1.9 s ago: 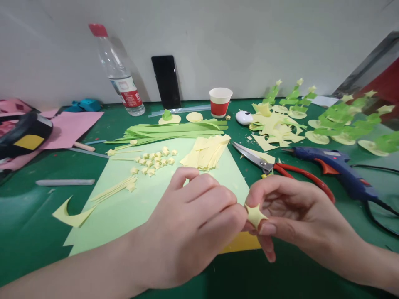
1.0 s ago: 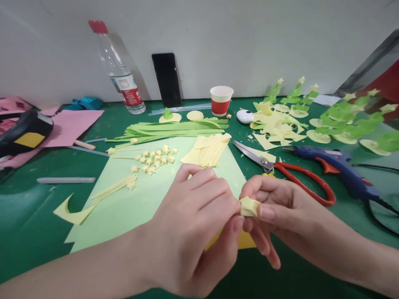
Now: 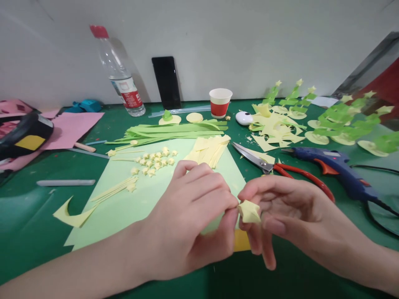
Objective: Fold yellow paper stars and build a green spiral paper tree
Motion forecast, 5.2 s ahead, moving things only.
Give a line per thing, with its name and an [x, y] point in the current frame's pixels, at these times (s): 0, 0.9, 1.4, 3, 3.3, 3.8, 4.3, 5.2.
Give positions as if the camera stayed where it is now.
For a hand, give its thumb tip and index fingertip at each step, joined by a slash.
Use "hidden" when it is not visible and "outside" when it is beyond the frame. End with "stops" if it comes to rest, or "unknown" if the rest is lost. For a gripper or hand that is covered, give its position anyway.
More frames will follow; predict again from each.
yellow paper star: [249, 212] [249, 223] [235, 197] hidden hidden hidden hidden hidden
yellow paper star: hidden hidden hidden [203, 186] [226, 188] [225, 202] [225, 192] [280, 207]
left hand: [228, 201]/[228, 223] [236, 220]/[232, 234] [232, 199]/[233, 203] [205, 175]/[202, 187] [219, 178]/[220, 193] [222, 192]/[210, 215] [221, 195]/[216, 214] unknown
right hand: [262, 221]/[244, 208] [249, 235]/[249, 234] [239, 204]/[231, 198] [240, 189]/[232, 196] [234, 191]/[232, 193] [223, 201]/[230, 205] [229, 196]/[220, 193] [269, 220]/[264, 199]

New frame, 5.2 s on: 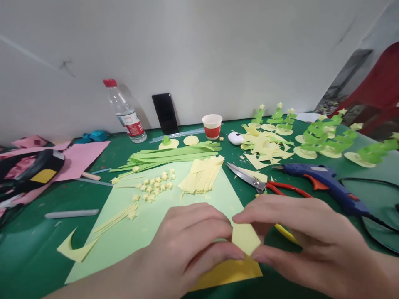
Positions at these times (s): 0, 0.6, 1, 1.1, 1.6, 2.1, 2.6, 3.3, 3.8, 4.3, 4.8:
yellow paper star: [246, 238] [244, 239] [242, 237] [242, 237] [243, 240] [239, 245] [235, 231] [242, 238] [242, 252] [240, 244] [240, 232]
left hand: [248, 245]/[232, 257] [238, 243]/[227, 246] [232, 239]/[224, 247] [230, 241]/[224, 249] [231, 238]/[222, 256] [217, 240]/[217, 266] [206, 230]/[223, 241] [238, 243]/[228, 248] [230, 253]/[225, 269] [225, 238]/[227, 253] [234, 240]/[229, 246]
right hand: [239, 250]/[231, 233] [237, 269]/[223, 245] [237, 252]/[228, 235] [236, 252]/[227, 234] [236, 260]/[229, 241] [232, 261]/[225, 247] [231, 249]/[221, 233] [232, 264]/[237, 243] [230, 276]/[246, 265] [236, 263]/[231, 244] [234, 250]/[235, 235]

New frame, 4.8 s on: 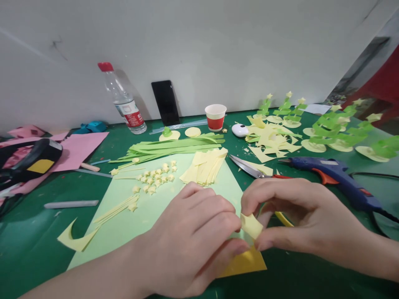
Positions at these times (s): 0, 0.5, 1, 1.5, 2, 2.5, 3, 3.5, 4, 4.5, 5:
yellow paper star: [251, 226] [253, 237] [249, 239] [252, 234] [253, 237] [251, 240] [252, 220] [254, 237] [248, 239] [218, 231] hidden
left hand: [247, 235]/[239, 240] [247, 240]/[233, 246] [232, 244]/[237, 262] [236, 226]/[236, 235] [246, 236]/[237, 240] [231, 244]/[242, 258] [237, 222]/[233, 229] [241, 238]/[240, 242] [229, 240]/[235, 250] [203, 244]/[208, 251] [208, 272]/[202, 277]
right hand: [245, 246]/[245, 229] [242, 258]/[260, 243] [241, 260]/[252, 247] [247, 256]/[245, 238] [244, 252]/[250, 242] [242, 253]/[249, 248] [252, 245]/[249, 227] [243, 253]/[250, 246] [249, 238]/[246, 237] [211, 216]/[219, 232] [144, 163]/[146, 157]

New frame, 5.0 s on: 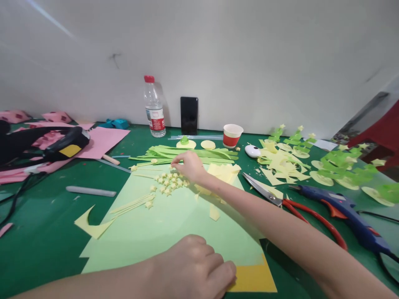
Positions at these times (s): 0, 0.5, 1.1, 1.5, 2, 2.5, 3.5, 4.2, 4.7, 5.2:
yellow folded paper pentagon: [214, 213] [214, 213] [228, 219] [255, 221] [256, 236] [260, 248] [261, 255] [263, 245] [265, 257] [267, 263]
left hand: [233, 273]/[221, 281] [225, 274]/[222, 282] [235, 258]/[219, 277] [228, 243]/[220, 267] [244, 225]/[244, 244] [250, 232]/[250, 261] [252, 245]/[247, 266] [258, 243]/[248, 256] [260, 245]/[240, 264] [261, 244]/[239, 266]
right hand: [169, 164]/[170, 160] [202, 193]/[202, 188] [230, 220]/[229, 220] [262, 229]/[251, 218] [254, 242]/[252, 232] [256, 251]/[254, 237] [258, 245]/[269, 262] [265, 246]/[255, 245] [275, 254]/[265, 266] [268, 257]/[262, 271]

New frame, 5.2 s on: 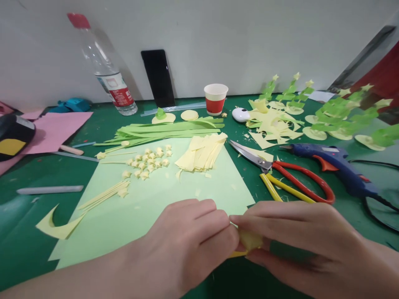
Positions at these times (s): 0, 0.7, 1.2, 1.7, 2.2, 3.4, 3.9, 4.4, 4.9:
yellow folded paper pentagon: [250, 239] [243, 244] [250, 223] [244, 234] [242, 246] [248, 237] [254, 237] [252, 246] [253, 262]
left hand: [239, 227]/[215, 253] [223, 246]/[217, 265] [240, 237]/[240, 241] [223, 227]/[233, 237] [235, 230]/[232, 255] [247, 239]/[233, 268] [245, 238]/[233, 242] [235, 230]/[212, 270] [226, 243]/[221, 287]
right hand: [250, 239]/[241, 256] [240, 243]/[249, 268] [244, 225]/[223, 225] [239, 238]/[234, 227] [240, 252]/[234, 245] [263, 249]/[235, 236] [268, 233]/[258, 246] [261, 242]/[243, 248] [255, 261]/[237, 264]

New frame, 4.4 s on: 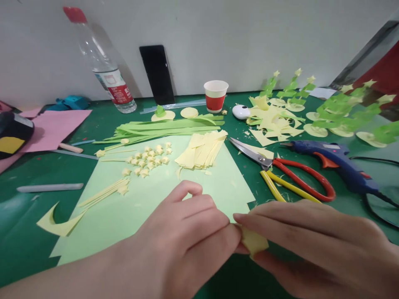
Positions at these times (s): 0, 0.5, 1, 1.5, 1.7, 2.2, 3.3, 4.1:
yellow folded paper pentagon: [253, 241] [254, 257] [248, 236] [255, 259] [254, 269] [241, 228] [247, 224] [251, 268]
left hand: [236, 225]/[212, 265] [226, 238]/[221, 282] [235, 242]/[222, 254] [244, 266]/[228, 274] [239, 256]/[217, 283] [231, 238]/[216, 260] [236, 223]/[219, 240] [234, 253]/[212, 272]
right hand: [262, 237]/[244, 243] [256, 256]/[238, 259] [254, 234]/[232, 229] [255, 268]/[230, 262] [262, 284]/[225, 269] [242, 237]/[241, 251] [250, 231]/[230, 225] unknown

